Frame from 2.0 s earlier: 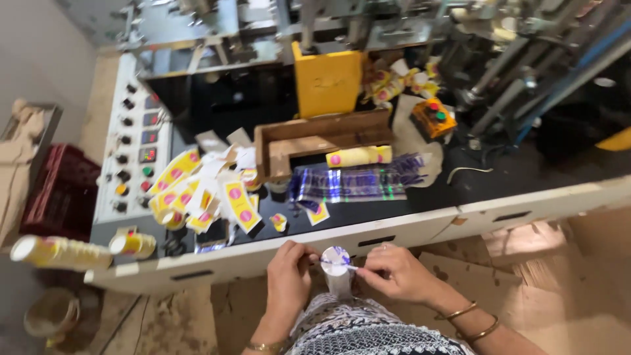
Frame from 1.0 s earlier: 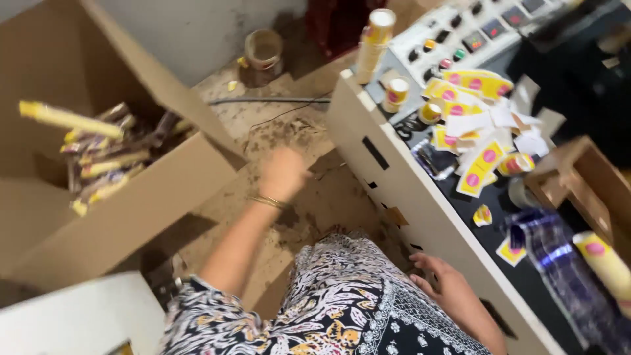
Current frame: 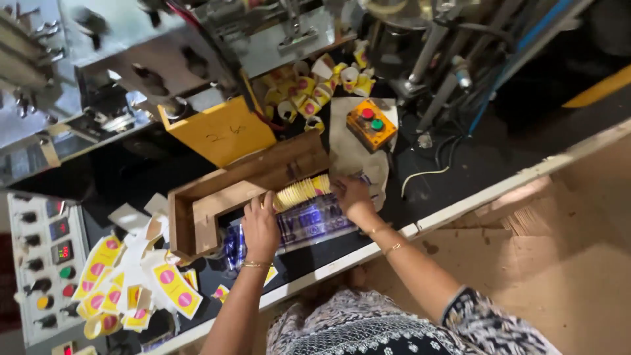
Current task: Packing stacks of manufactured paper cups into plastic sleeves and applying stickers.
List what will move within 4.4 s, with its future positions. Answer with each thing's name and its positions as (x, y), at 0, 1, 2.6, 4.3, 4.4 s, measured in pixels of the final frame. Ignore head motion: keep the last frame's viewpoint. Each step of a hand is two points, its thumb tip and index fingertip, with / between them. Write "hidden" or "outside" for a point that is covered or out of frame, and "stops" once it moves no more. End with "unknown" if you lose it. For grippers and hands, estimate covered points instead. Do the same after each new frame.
long stack of yellow paper cups: (302, 191) (204, 188) (213, 188) stops
left hand: (272, 211)/(273, 191) (195, 221)/(174, 198) (254, 211)/(253, 193) unknown
right hand: (334, 188)/(334, 179) (254, 204)/(252, 181) (308, 226)/(318, 182) (400, 249)/(399, 216) (407, 230)/(408, 194)

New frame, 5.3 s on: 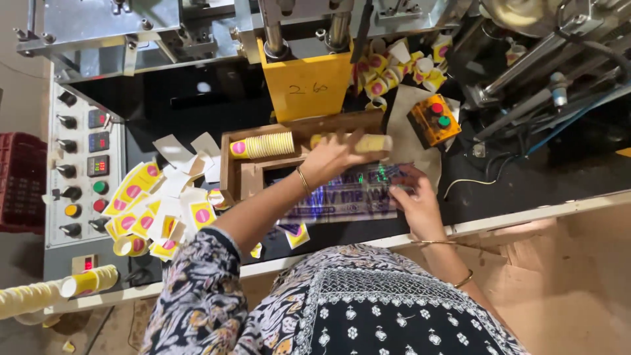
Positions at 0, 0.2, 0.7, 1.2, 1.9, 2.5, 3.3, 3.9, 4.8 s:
long stack of yellow paper cups: (262, 146) (262, 146) (268, 145) (286, 141) (287, 136) (289, 137) stops
stack of yellow paper cups: (355, 143) (329, 138) (325, 138) hidden hidden hidden hidden hidden hidden
short stack of yellow paper cups: hidden hidden hidden hidden (369, 150) (337, 169) stops
left hand: (349, 154)/(386, 151) (330, 150)/(362, 140) (304, 147)/(303, 134) (338, 146)/(333, 122) (317, 166)/(319, 160) (327, 144)/(345, 129) (233, 167)/(224, 166) (308, 212)/(309, 199) (299, 187)/(309, 180)
right hand: (393, 187)/(402, 167) (386, 177)/(392, 159) (355, 141)/(350, 137) (340, 142)/(343, 139) (379, 160)/(381, 156) (365, 162)/(367, 140) (345, 165)/(346, 158) (349, 214)/(351, 193) (392, 188)/(384, 177)

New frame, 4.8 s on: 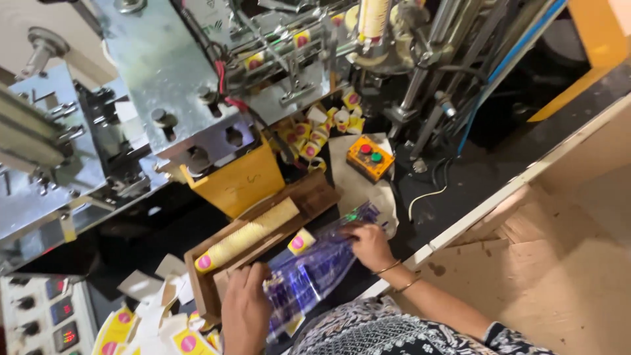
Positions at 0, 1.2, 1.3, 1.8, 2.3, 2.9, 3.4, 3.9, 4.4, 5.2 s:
short stack of yellow paper cups: (301, 242) (301, 242) (301, 242) (301, 242) (301, 242) (289, 242) (296, 240) (288, 246) stops
clear plastic sleeve with purple print: (311, 271) (302, 268) (302, 264) (305, 268) (327, 293) (314, 267) (314, 267) (314, 267) (314, 267) (302, 272)
left hand: (257, 282)/(264, 272) (254, 278)/(253, 270) (253, 276)/(255, 274) (244, 273)/(256, 282) (283, 296)/(275, 302) (268, 276)/(253, 258) (303, 241)/(290, 226) (291, 236)/(277, 221) (291, 212)/(285, 203) (281, 260)/(273, 245)
right hand: (351, 237)/(340, 229) (356, 243)/(354, 240) (359, 242)/(355, 238) (369, 237)/(364, 236) (367, 246)/(363, 246) (302, 235)/(302, 230) (299, 230)/(301, 225) (300, 200)/(302, 197) (302, 209)/(297, 201) (310, 279)/(302, 262)

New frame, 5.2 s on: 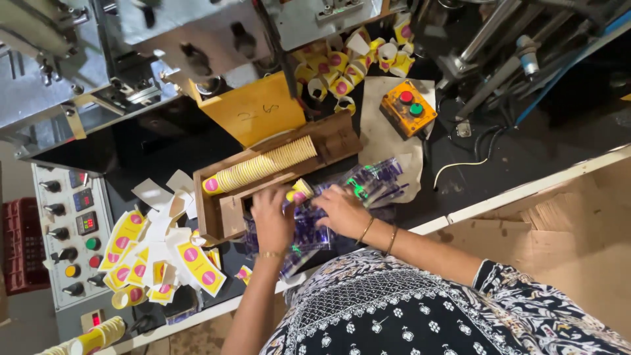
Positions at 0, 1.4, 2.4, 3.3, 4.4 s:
clear plastic sleeve with purple print: (315, 219) (330, 229) (324, 225) (317, 248) (301, 292)
left hand: (296, 203)/(291, 187) (316, 246)/(307, 230) (257, 217)/(260, 224) (301, 251)/(293, 249) (291, 270)/(281, 273)
right hand: (322, 226)/(317, 209) (344, 229)/(347, 223) (372, 226)/(375, 218) (330, 240)/(331, 236) (312, 276)/(307, 274)

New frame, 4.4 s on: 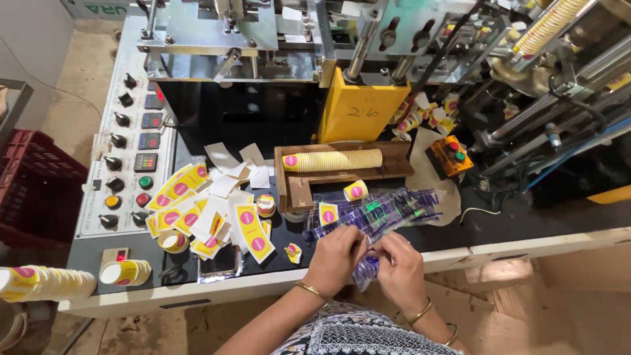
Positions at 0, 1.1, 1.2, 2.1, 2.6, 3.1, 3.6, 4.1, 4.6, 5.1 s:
long stack of yellow paper cups: (332, 160) (332, 160) (332, 160) (332, 160) (332, 160) (332, 160) (332, 160) (336, 165) (341, 157) (348, 229)
clear plastic sleeve with purple print: (368, 264) (396, 234) (396, 236) (420, 257) (418, 264) (428, 241) (421, 224) (373, 227) (381, 217) (435, 236)
left hand: (367, 241)/(358, 241) (366, 248)/(373, 231) (376, 244)/(382, 227) (411, 259)/(421, 236) (403, 246)/(402, 245) (436, 293)/(430, 287) (337, 206)/(333, 200) (289, 166)/(292, 158) (282, 167)/(289, 148) (350, 152)/(356, 137)
right hand: (383, 251)/(381, 247) (389, 258)/(395, 241) (389, 257)/(395, 252) (422, 245)/(425, 243) (422, 254)/(423, 252) (473, 225)/(467, 224) (428, 194)/(425, 191) (360, 178)/(359, 179) (397, 191)/(391, 193) (472, 202)/(474, 202)

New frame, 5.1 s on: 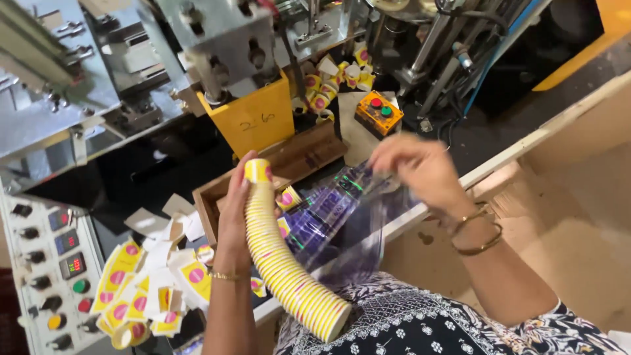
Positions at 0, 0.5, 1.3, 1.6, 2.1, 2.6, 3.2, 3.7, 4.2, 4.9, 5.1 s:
long stack of yellow paper cups: (276, 261) (355, 272) (408, 256) (419, 236) (423, 274) (432, 245) (396, 284) (390, 260) (384, 235) (401, 241) (408, 239)
clear plastic sleeve with purple print: (360, 232) (361, 167) (334, 161) (379, 193) (408, 279) (413, 248) (381, 285) (376, 260) (371, 234) (389, 238) (394, 235)
left hand: (245, 179)/(251, 153) (326, 172)/(323, 139) (337, 202)/(322, 184) (366, 285)/(364, 283) (384, 267)/(370, 276) (394, 250)/(389, 224) (337, 302)/(339, 308) (353, 267)/(360, 263) (364, 246)/(362, 240) (373, 240)/(372, 231) (383, 253)/(391, 237)
right hand: (384, 178)/(384, 180) (343, 112)/(356, 114) (397, 180)/(414, 182) (456, 282)/(470, 291) (422, 277)/(436, 269) (420, 233)/(430, 229) (411, 247)/(402, 243) (398, 284)/(390, 285) (383, 254)/(377, 236) (395, 245)/(400, 235) (401, 238)/(402, 230)

